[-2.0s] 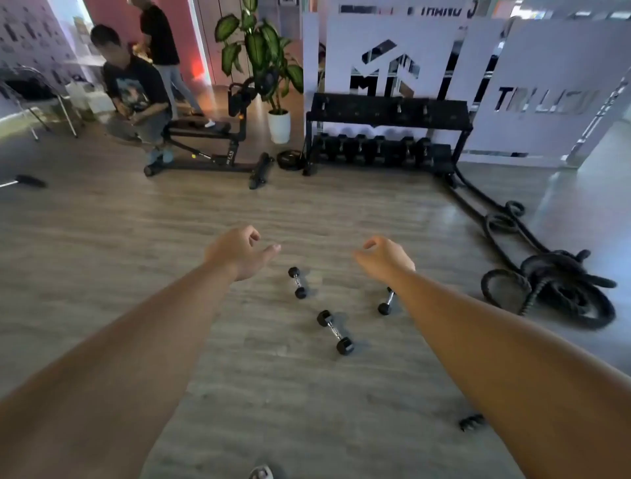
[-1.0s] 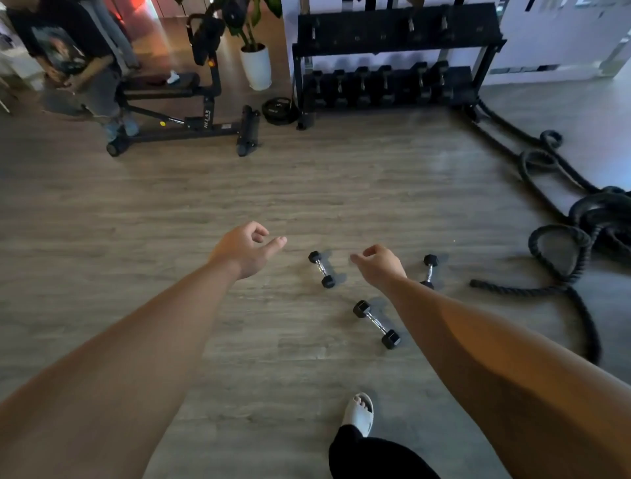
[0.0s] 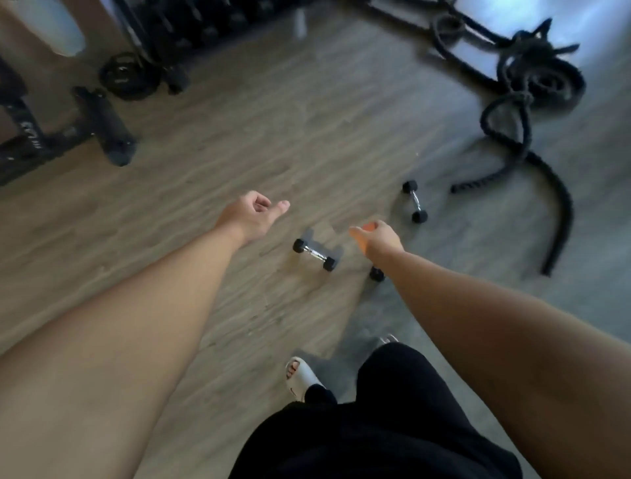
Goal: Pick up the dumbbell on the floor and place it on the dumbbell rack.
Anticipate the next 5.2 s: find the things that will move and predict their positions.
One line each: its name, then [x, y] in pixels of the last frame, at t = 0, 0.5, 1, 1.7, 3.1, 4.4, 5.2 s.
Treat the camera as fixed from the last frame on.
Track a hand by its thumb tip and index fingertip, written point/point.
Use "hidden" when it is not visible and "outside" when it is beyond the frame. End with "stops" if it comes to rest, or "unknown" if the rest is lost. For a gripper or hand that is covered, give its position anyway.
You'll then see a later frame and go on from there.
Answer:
small black hex dumbbell: [314, 254] [314, 254] [314, 254] [312, 251] [164, 1] outside outside
left hand: [288, 200]/[272, 210] [301, 184]/[290, 194] [307, 219]/[300, 225] [307, 240]/[300, 238] outside outside outside
right hand: [351, 227]/[361, 235] [349, 217]/[354, 231] [332, 232]/[335, 241] [326, 252]/[330, 257] [187, 18]/[202, 32] outside outside

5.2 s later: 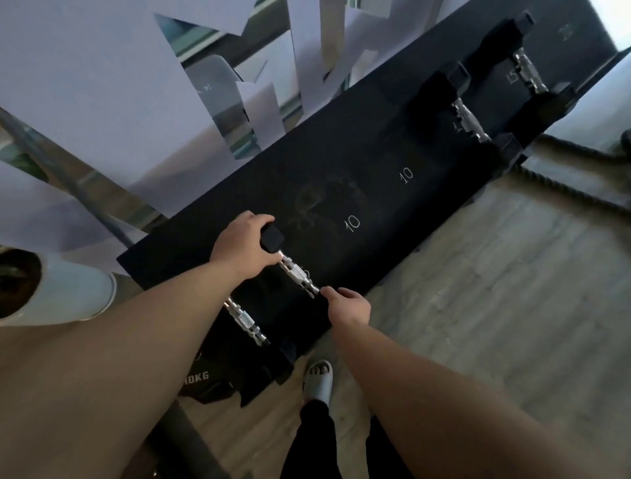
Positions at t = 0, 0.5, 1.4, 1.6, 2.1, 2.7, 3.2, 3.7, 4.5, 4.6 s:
black hex dumbbell: [245, 321] [245, 321] [243, 321] [243, 320] [244, 320] [304, 244] [396, 184] [424, 165] [434, 163] [434, 163]
left hand: [281, 255]/[270, 215] [280, 259]/[277, 226] [230, 309]/[223, 260] [225, 306]/[224, 260] [222, 306]/[221, 259] [291, 222]/[286, 176] [385, 162]/[378, 125] [412, 138]/[409, 107] [426, 139]/[418, 126] [448, 149]/[440, 136]
right hand: [323, 287]/[335, 289] [326, 300]/[339, 299] [260, 338]/[298, 341] [260, 341]/[299, 340] [264, 340]/[302, 334] [326, 265]/[361, 266] [416, 204]/[441, 208] [445, 190]/[464, 194] [509, 196]/[513, 200] [543, 215]/[545, 221]

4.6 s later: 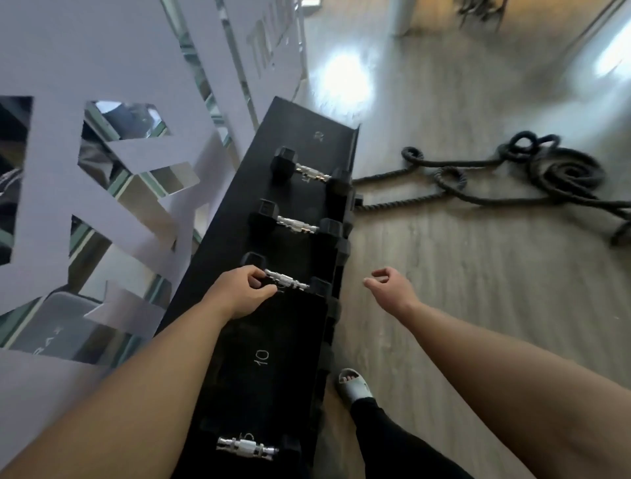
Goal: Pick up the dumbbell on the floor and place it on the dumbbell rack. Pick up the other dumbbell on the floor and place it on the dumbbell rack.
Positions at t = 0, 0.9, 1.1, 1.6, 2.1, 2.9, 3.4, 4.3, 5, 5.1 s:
left hand: [276, 286]/[268, 275] outside outside outside outside outside outside outside outside outside
right hand: [364, 279]/[371, 278] outside outside outside outside outside outside outside outside outside

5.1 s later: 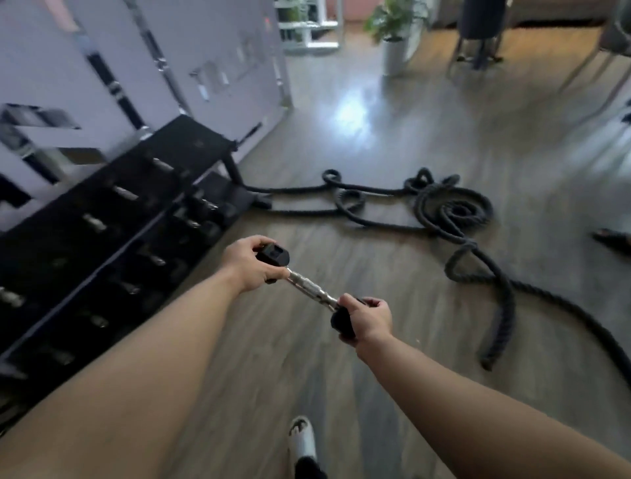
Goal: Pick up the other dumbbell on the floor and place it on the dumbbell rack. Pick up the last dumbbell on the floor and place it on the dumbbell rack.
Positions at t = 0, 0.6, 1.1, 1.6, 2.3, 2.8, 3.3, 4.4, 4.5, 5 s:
small black hex dumbbell: [311, 288] [34, 302] outside outside outside outside outside hidden hidden hidden
left hand: [280, 279]/[269, 252] [3, 287]/outside outside outside outside outside outside [186, 316]/[191, 317] [216, 337]/[221, 335] [428, 402]/[425, 389]
right hand: [330, 300]/[349, 301] [63, 311]/[106, 316] [7, 289]/[40, 293] outside/[16, 287] outside/[0, 324] outside outside [239, 433]/[242, 448] outside outside

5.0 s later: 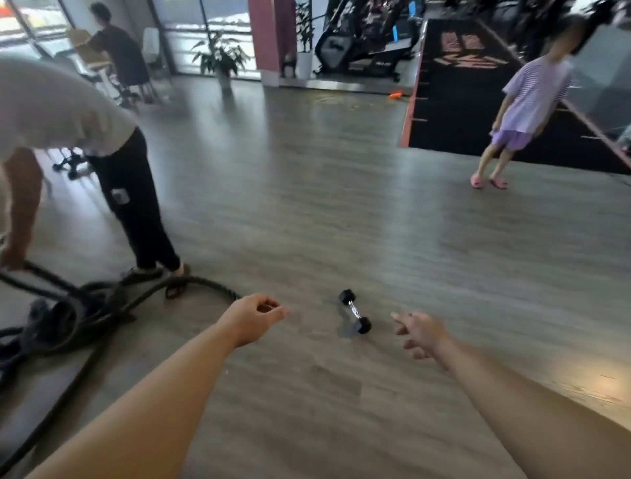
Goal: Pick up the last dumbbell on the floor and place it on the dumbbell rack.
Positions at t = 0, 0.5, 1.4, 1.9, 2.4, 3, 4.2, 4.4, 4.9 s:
larger black hex dumbbell: [355, 311] [355, 311] [355, 311] [355, 310] [351, 318] [416, 252] [505, 405] outside outside
left hand: [289, 304]/[281, 309] [347, 237]/[340, 240] [363, 222]/[359, 225] [356, 281]/[350, 279] [353, 298]/[352, 290] [423, 227]/[425, 218] [544, 366]/[600, 407] [537, 459]/outside unknown
right hand: [393, 314]/[397, 324] [401, 262]/[403, 270] [387, 253]/[390, 264] [369, 303]/[376, 316] [362, 315]/[369, 323] [426, 250]/[435, 262] [473, 355]/[465, 362] [453, 425]/[443, 432] outside

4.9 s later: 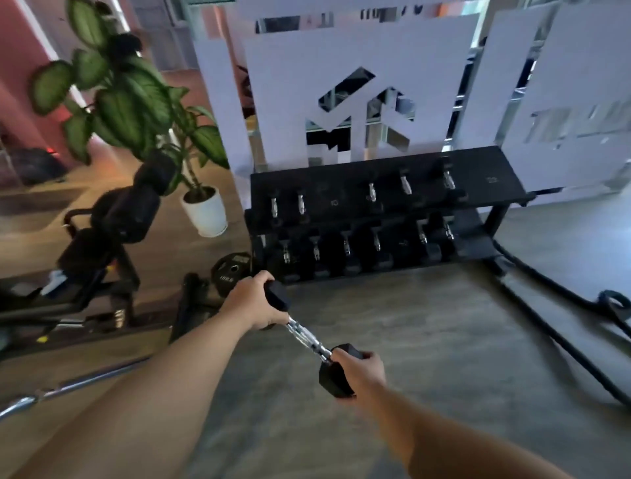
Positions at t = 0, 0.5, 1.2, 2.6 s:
larger black hex dumbbell: [307, 338] [339, 224] [331, 179] [338, 187]
left hand: [294, 320]/[279, 287] [335, 199]/[323, 178] [328, 165]/[324, 155] [332, 177]/[338, 174]
right hand: [331, 357]/[345, 357] [352, 233]/[359, 245] [336, 186]/[345, 197] [341, 200]/[349, 208]

